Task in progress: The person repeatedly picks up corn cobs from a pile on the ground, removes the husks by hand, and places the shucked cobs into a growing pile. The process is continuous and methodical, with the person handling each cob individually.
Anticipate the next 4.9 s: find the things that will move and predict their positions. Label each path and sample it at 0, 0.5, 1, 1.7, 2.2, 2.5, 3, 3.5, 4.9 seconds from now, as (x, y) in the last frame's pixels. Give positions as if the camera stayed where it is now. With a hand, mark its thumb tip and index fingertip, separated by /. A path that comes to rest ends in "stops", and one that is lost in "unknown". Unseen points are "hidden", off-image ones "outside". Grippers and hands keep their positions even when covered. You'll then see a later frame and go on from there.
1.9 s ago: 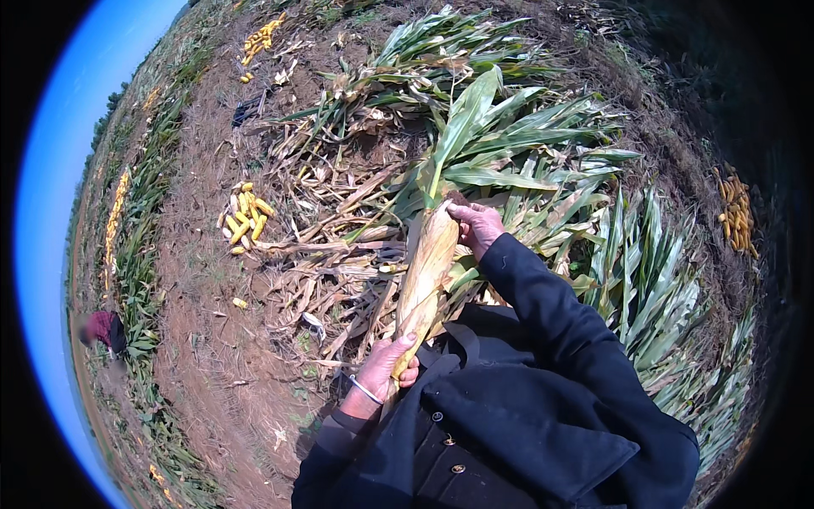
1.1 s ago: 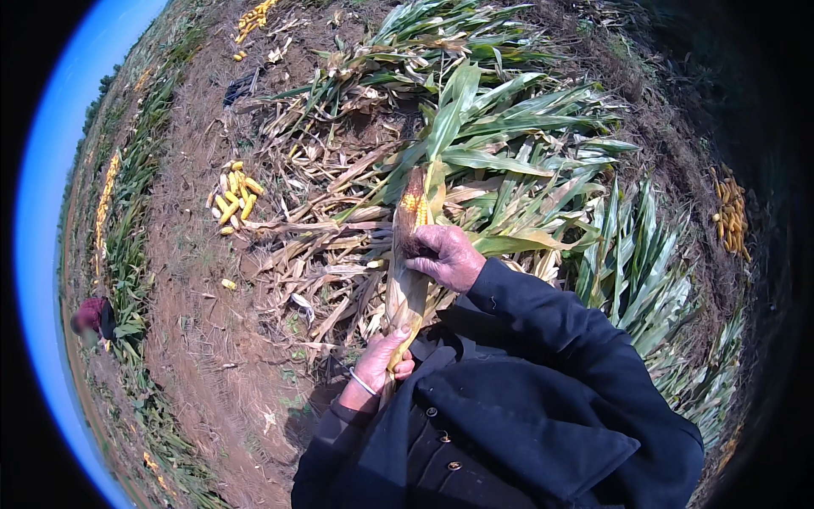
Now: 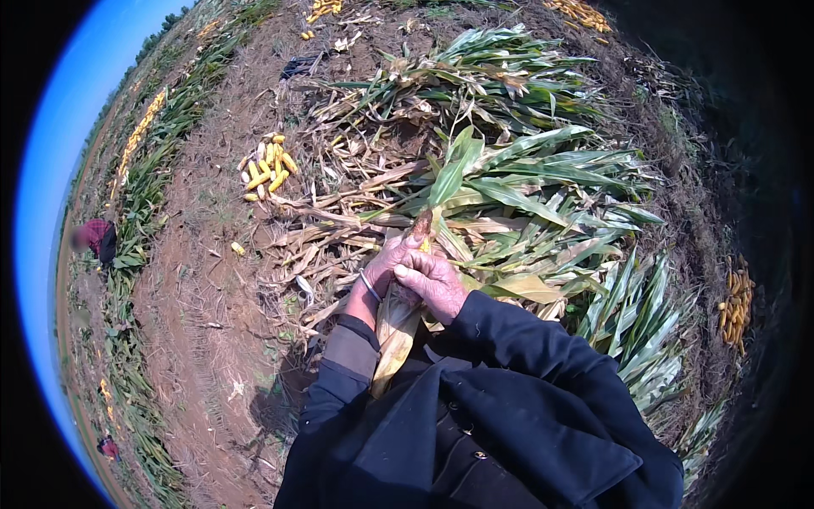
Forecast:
large yellow corn cob: (406, 290) (341, 299) (320, 293) (348, 282) (377, 286) (412, 284) (402, 282) (410, 267) (412, 283)
corn stalk with broad leaves and tan husk: (392, 354) (380, 303) (352, 315) (368, 366) (381, 362) (381, 348) (386, 355) (387, 349) (392, 357)
left hand: (419, 235)/(434, 242) (324, 247)/(330, 249) (280, 231)/(305, 240) (319, 228)/(333, 225) (315, 257)/(321, 274) (276, 337)/(284, 369) (379, 314)/(358, 265) (413, 294)/(406, 258) (425, 288)/(405, 253)
right hand: (398, 268)/(398, 279) (435, 342)/(447, 351) (403, 322)/(412, 313) (341, 243)/(348, 222) (381, 214)/(376, 232) (440, 220)/(433, 230) (420, 211)/(409, 226) (425, 212)/(411, 226) (409, 255)/(398, 260)

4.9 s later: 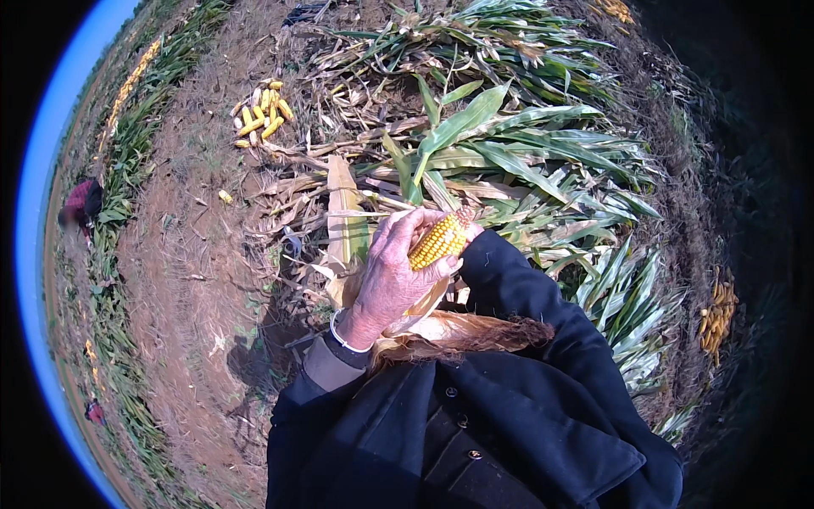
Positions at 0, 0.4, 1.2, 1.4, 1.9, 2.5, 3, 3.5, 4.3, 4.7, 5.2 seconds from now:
large yellow corn cob: (430, 249) (395, 240) (370, 247) (389, 212) (450, 222) (471, 215) (485, 183) (502, 126) hidden hidden (244, 166)
corn stalk with broad leaves and tan husk: (401, 331) (399, 316) (364, 327) (356, 316) (422, 321) (439, 312) (448, 306) (425, 284) (410, 275) (426, 265) (459, 257)
left hand: (451, 258)/(432, 216) (415, 239)/(395, 209) (393, 283)/(375, 263) (413, 268)/(394, 226) (454, 303)/(445, 261) (475, 308)/(481, 279) (480, 311)/(486, 282) (463, 307)/(451, 292) (457, 284)/(451, 270) (422, 267)/(434, 262) (466, 254)/(449, 225)
right hand: (424, 216)/(411, 221) (388, 281)/(378, 269) (358, 203)/(357, 197) (390, 163)/(387, 153) (456, 181)/(449, 154) (472, 151)/(470, 156) (522, 148)/(508, 149) (570, 92)/(561, 93) (350, 215)/(344, 188) (428, 295)/(418, 249) (422, 323)/(411, 309)

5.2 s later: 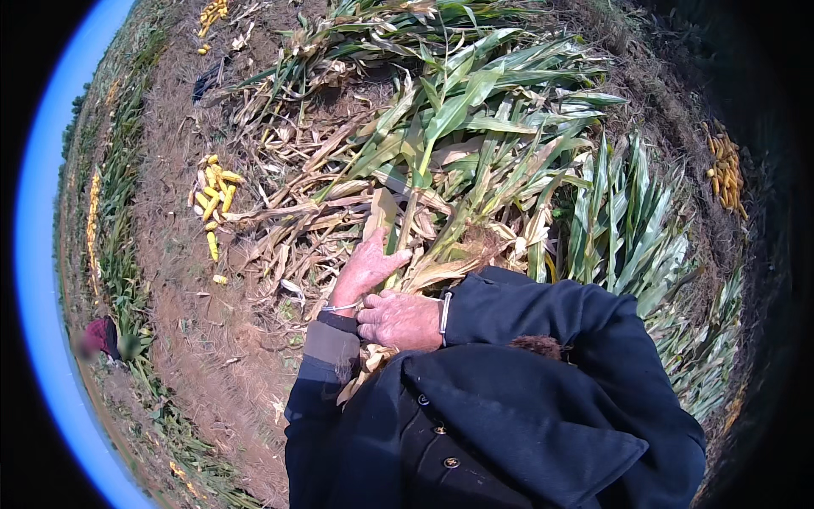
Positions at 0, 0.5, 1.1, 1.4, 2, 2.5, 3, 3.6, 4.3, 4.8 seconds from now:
corn stalk with broad leaves and tan husk: (398, 261) (310, 258) (277, 281) (210, 294) (122, 217) (621, 159) (703, 302) (593, 351) stops
thin corn stalk with narrow leaves: hidden hidden hidden hidden hidden hidden hidden hidden (377, 232) (381, 250)
left hand: (407, 253)/(385, 229) (316, 231)/(337, 226) (262, 273)/(297, 267) (196, 253)/(201, 251) unknown
right hand: (383, 344)/(369, 334) (440, 301)/(414, 288) (390, 202)/(382, 209) (385, 214)/(380, 223) (292, 373)/(250, 288) (648, 147)/(627, 91) (716, 281)/(720, 290) (598, 360)/(599, 363) (481, 329)/(482, 333) (470, 315)/(472, 318)

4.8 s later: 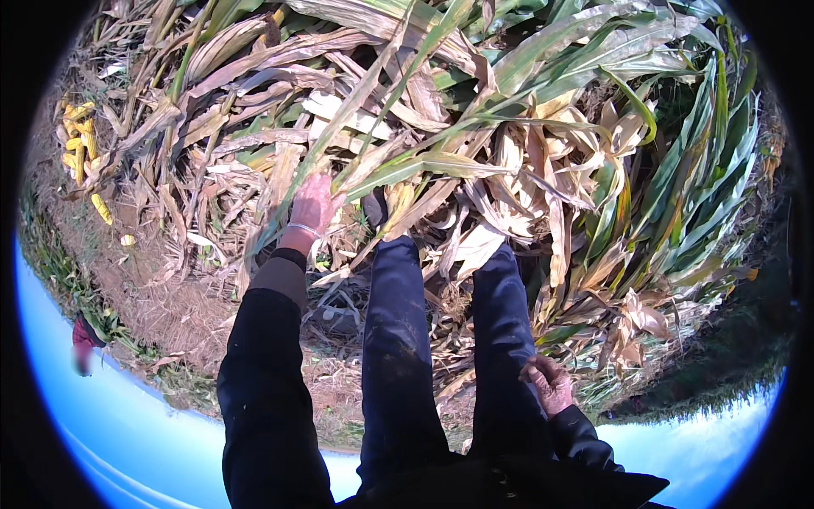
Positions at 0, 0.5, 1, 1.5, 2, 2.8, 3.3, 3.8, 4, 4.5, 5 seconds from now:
thin corn stalk with narrow leaves: (324, 178) (463, 498) outside outside outside hidden hidden hidden outside (618, 485) (618, 485)
small thin corn ear: hidden hidden outside outside hidden hidden hidden outside outside (687, 461) hidden
left hand: (342, 196)/(330, 182) outside/(440, 489) outside outside outside unknown
right hand: (531, 370)/(529, 363) (539, 458)/(552, 398) outside unknown

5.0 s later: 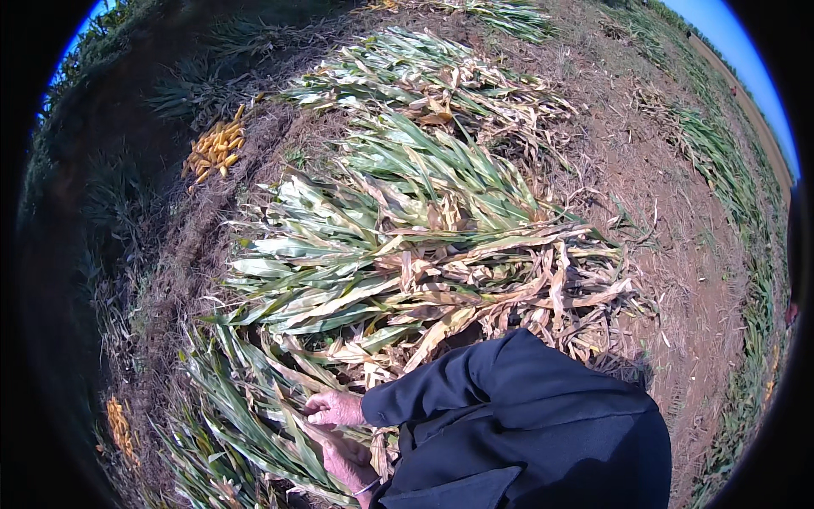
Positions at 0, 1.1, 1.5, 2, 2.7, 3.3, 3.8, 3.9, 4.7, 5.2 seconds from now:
small thin corn ear: (318, 426) outside outside hidden hidden hidden hidden hidden hidden hidden
corn stalk with pale leaves and husk: hidden hidden hidden (393, 484) (450, 436) (450, 441) (424, 494) (420, 503) outside outside
plump yellow corn cob: hidden hidden hidden (404, 490) (436, 440) (435, 440) (402, 492) (388, 508) outside outside
left hand: (325, 443)/(335, 434) outside outside (426, 488)/(430, 485) (449, 439)/(451, 442) (456, 431)/(464, 435) (442, 487)/(438, 497) (440, 496)/(433, 507) outside outside
right hand: (306, 420)/(302, 415) outside outside (364, 473)/(358, 471) (439, 418)/(434, 421) (364, 497)/(367, 502) (348, 504)/(349, 497) (349, 506)/(348, 498) outside outside

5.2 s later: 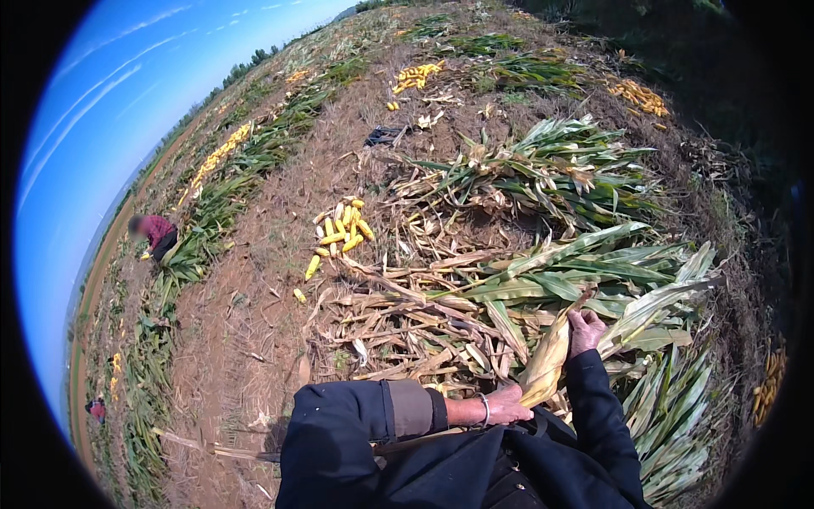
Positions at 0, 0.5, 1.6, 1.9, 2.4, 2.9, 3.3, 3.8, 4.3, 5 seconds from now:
corn stalk with pale leaves and husk: (528, 397) (508, 410) (483, 404) (480, 407) (476, 412) (476, 403) (477, 405) (473, 407) (491, 401) (513, 397)
plump yellow corn cob: (548, 356) (539, 348) (501, 349) (498, 356) (492, 362) (483, 357) (501, 367) (499, 368) (515, 364) (547, 327)
left hand: (534, 417)/(514, 415) (525, 414)/(519, 413) (504, 296)/(505, 297) (495, 297)/(501, 300) (479, 300)/(490, 302) (419, 322)/(411, 332) (435, 382)/(421, 390) (454, 373)/(447, 376) (505, 407)/(499, 365) (513, 420)/(508, 391)
right hand: (573, 310)/(576, 319) (550, 313)/(557, 308) (505, 309)/(509, 309) (508, 336)/(515, 327) (510, 324)/(506, 323) (522, 410)/(522, 414) (575, 383)/(575, 374) (512, 328)/(510, 327) (536, 316)/(530, 313) (580, 293)/(576, 297)

